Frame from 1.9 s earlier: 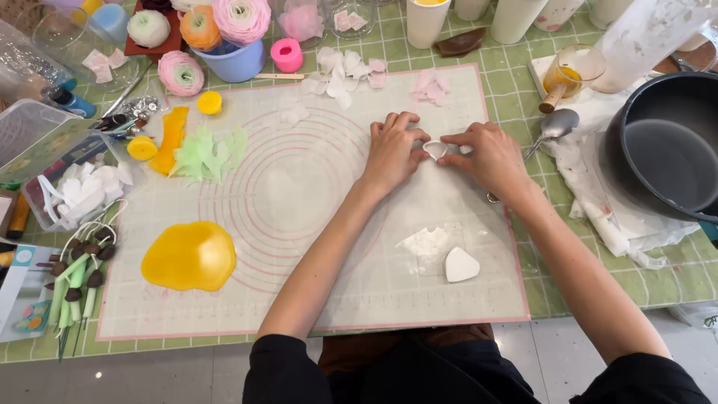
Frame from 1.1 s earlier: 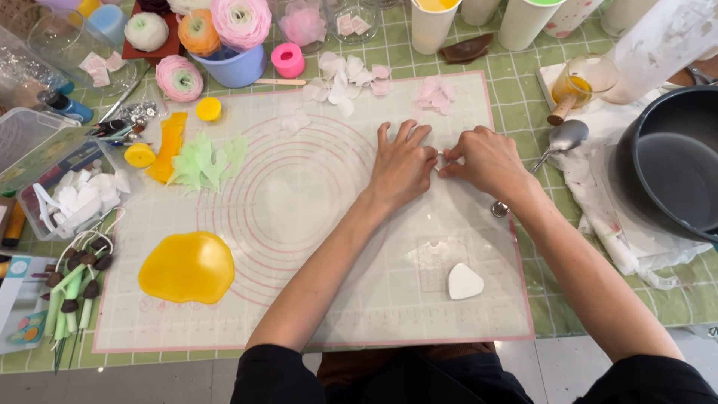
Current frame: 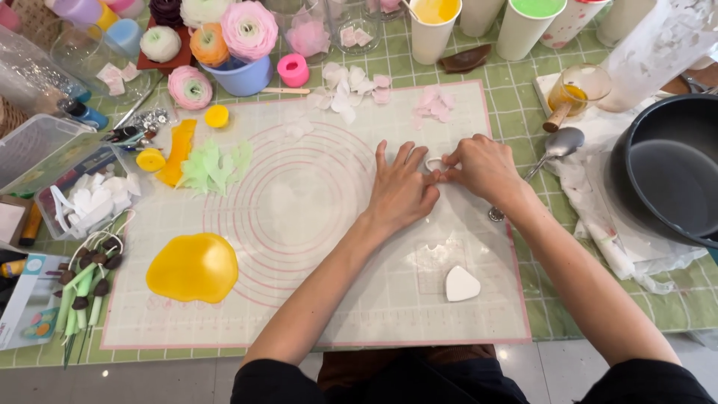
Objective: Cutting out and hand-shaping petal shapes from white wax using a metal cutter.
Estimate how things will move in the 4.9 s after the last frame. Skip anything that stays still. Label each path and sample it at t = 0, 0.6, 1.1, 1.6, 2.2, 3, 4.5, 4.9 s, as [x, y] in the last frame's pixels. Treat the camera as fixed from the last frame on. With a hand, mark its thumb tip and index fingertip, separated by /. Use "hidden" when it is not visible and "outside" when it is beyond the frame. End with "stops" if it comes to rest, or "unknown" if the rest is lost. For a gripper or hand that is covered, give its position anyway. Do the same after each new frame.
white petal-shaped outline cutter: [435, 167] [459, 147] [457, 147] [454, 158] [406, 167] [399, 191] [419, 291] [416, 288]
white concave petal mold half: hidden [478, 150] hidden hidden [453, 175] [441, 194] [450, 193] [440, 199]
thin translucent white wax petal: hidden hidden hidden hidden [407, 166] [401, 191] [428, 162] [411, 177]
left hand: [430, 191]/[437, 180] [438, 170]/[449, 159] [435, 170]/[450, 158] [445, 168]/[456, 155] [402, 166]/[403, 149] [403, 187]/[407, 179] [410, 297]/[421, 283] [399, 185]/[405, 176]
right hand: [443, 177]/[448, 164] [472, 159]/[466, 145] [470, 151]/[467, 149] [469, 149]/[471, 154] [421, 177]/[413, 154] [411, 199]/[403, 179] [443, 167]/[434, 171] [429, 182]/[417, 183]

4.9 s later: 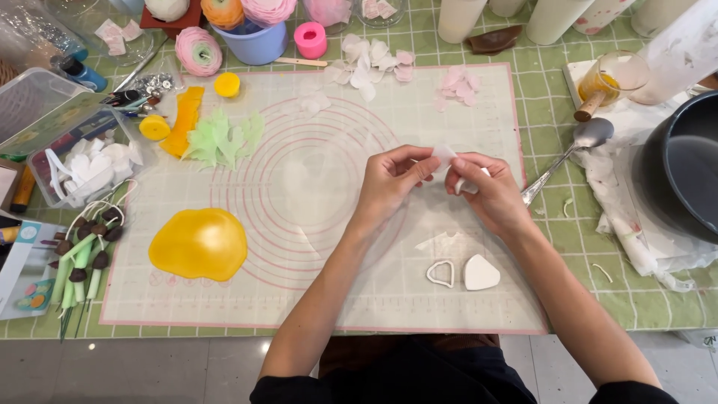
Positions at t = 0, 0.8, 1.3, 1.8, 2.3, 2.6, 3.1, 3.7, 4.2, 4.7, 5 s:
white convex petal mold half: [481, 273] [481, 273] [481, 273] [469, 213] [441, 172] [439, 175] [452, 165] [449, 174] [451, 175] [451, 166] [450, 164]
white concave petal mold half: [471, 181] [437, 184] [453, 164] [456, 159] [448, 176] [449, 171] [452, 160] [449, 167] [451, 169] [455, 160] [457, 159]
thin translucent white wax petal: [443, 155] [434, 182] [453, 163] [456, 158] hidden hidden hidden hidden hidden hidden hidden
left hand: [433, 163]/[438, 154] [437, 185]/[429, 180] [465, 209]/[458, 194] [473, 248]/[483, 198] [447, 200]/[450, 155] [449, 204]/[451, 158] [449, 169]/[449, 153] [442, 172]/[448, 164] [443, 173]/[448, 166] [454, 165]/[424, 122] [449, 186]/[448, 143]
right hand: [461, 162]/[447, 162] [449, 160]/[421, 166] [474, 145]/[437, 150] [482, 143]/[444, 145] [472, 147]/[437, 160] [457, 159]/[431, 162] [455, 166]/[441, 154] [450, 176]/[441, 163] [451, 176]/[443, 165] [462, 157]/[440, 144] [474, 155]/[446, 143]

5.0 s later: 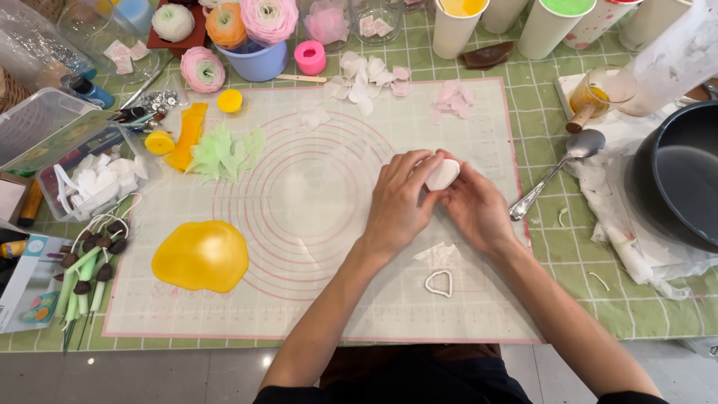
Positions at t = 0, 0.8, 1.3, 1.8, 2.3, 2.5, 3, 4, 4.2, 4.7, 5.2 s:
white convex petal mold half: [443, 175] [443, 172] [413, 157] [480, 276] [476, 283] stops
white concave petal mold half: [450, 170] [454, 169] [449, 164] [474, 162] [455, 182] [454, 181] [448, 174] [444, 163] [454, 161] [468, 160] [485, 151]
thin translucent white wax petal: hidden hidden [448, 163] [474, 161] [453, 181] [451, 180] [447, 174] [440, 163] [443, 166] [321, 136] [305, 147]
left hand: [443, 196]/[440, 154] [447, 194]/[439, 165] [409, 169]/[408, 141] [489, 298]/[497, 274] [450, 191]/[444, 161] [444, 190]/[439, 160] [454, 189]/[439, 162] [440, 179]/[434, 176] [435, 176]/[429, 175] [312, 139]/[313, 138] [302, 143]/[294, 142]
right hand: [466, 166]/[440, 154] [457, 175]/[444, 162] [461, 164]/[445, 143] [507, 156]/[473, 141] [474, 170]/[453, 162] [475, 170]/[457, 167] [466, 171]/[451, 171] [454, 175]/[455, 168] [464, 169]/[463, 161] [494, 151]/[477, 143] [515, 141]/[486, 136]

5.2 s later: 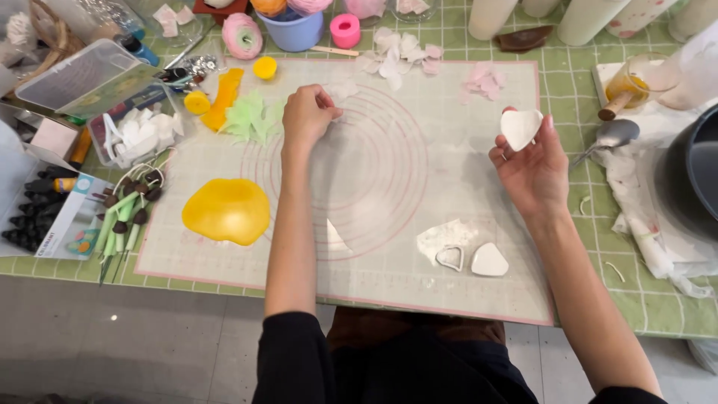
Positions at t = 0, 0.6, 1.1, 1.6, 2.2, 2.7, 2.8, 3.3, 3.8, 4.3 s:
white petal-shaped outline cutter: [451, 258] [451, 258] [464, 256] [365, 133] [385, 147] stops
white concave petal mold half: [521, 128] [538, 118] [601, 131] [509, 146] [430, 146] [418, 143] [415, 142] hidden hidden hidden
left hand: [336, 111]/[329, 110] [336, 106]/[323, 99] [466, 272]/[466, 245] [372, 148]/[368, 125] [388, 159]/[389, 138] [389, 157]/[392, 134] [389, 157]/[391, 133] [372, 142]/[383, 134] [374, 149]/[378, 143] [380, 150]/[377, 155]
right hand: [553, 119]/[523, 113] [568, 106]/[544, 95] [631, 107]/[606, 121] [477, 152]/[475, 144] [407, 160]/[406, 142] [397, 160]/[398, 136] stops

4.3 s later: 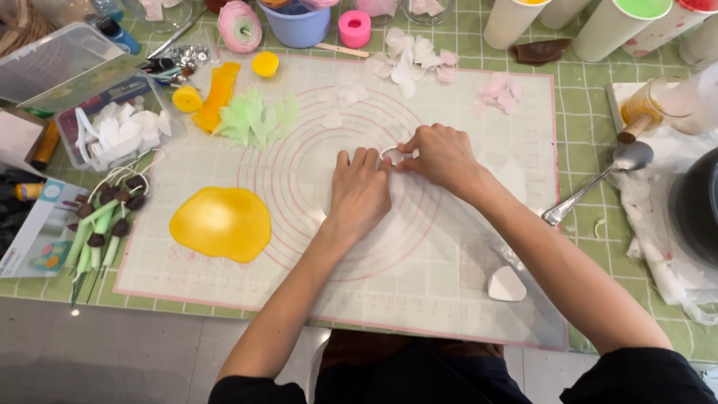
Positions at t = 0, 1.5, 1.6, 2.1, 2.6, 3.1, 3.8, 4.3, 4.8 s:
white petal-shaped outline cutter: [393, 158] [401, 150] [401, 151] [394, 150] [438, 172] [444, 187] [444, 180] [468, 274] [473, 282]
white concave petal mold half: hidden hidden hidden [457, 150] [486, 185] [488, 198] [494, 188] [501, 191] [480, 201]
thin translucent white wax petal: hidden hidden hidden [394, 150] [440, 172] [446, 187] [453, 178] [476, 157] [452, 177]
left hand: [386, 165]/[381, 169] [403, 167]/[399, 148] [402, 168]/[399, 148] [398, 154]/[397, 144] [439, 170]/[439, 157] [452, 185]/[450, 177] [450, 172]/[453, 167] [466, 268]/[479, 259] [448, 172]/[445, 167]
right hand: [400, 168]/[403, 149] [430, 153]/[408, 139] [430, 153]/[409, 138] [439, 147]/[430, 131] [453, 182]/[449, 156] [452, 192]/[450, 174] [464, 182]/[457, 181] [495, 163]/[482, 163] [468, 185]/[454, 181]

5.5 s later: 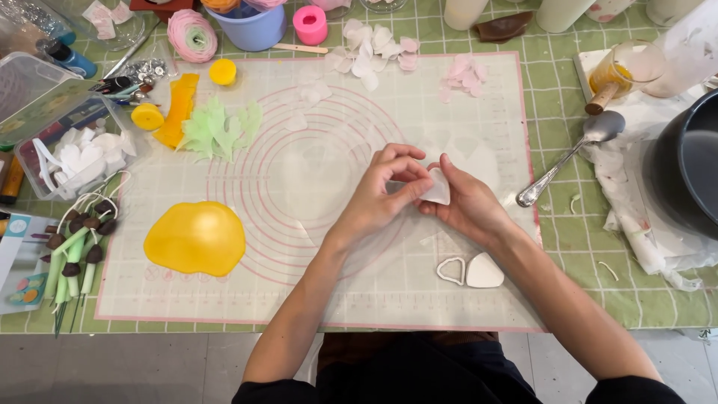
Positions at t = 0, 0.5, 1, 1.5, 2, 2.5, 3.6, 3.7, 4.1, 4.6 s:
white convex petal mold half: [485, 272] [485, 272] [485, 272] [492, 277] [458, 198] [433, 161] [440, 169] [444, 165] [437, 171] [442, 175]
white concave petal mold half: [436, 189] [431, 186] [430, 180] [470, 152] [465, 145] [452, 157] [444, 173] stops
thin translucent white wax petal: [435, 185] [430, 184] [429, 179] [471, 151] [464, 144] hidden hidden hidden hidden hidden
left hand: [428, 184]/[427, 181] [434, 181]/[427, 176] [442, 179]/[427, 161] [479, 303]/[509, 280] [465, 223]/[468, 182] [454, 184]/[430, 139] [463, 197]/[440, 142] [452, 181]/[426, 130] [439, 175]/[439, 160] [439, 177]/[439, 167]
right hand: [449, 157]/[425, 173] [447, 157]/[410, 170] [448, 155]/[417, 159] [506, 130]/[465, 129] [480, 148]/[466, 116] [456, 170]/[440, 133] [456, 166]/[436, 148] [459, 165]/[436, 144] [444, 177]/[435, 159] [446, 178]/[440, 166]

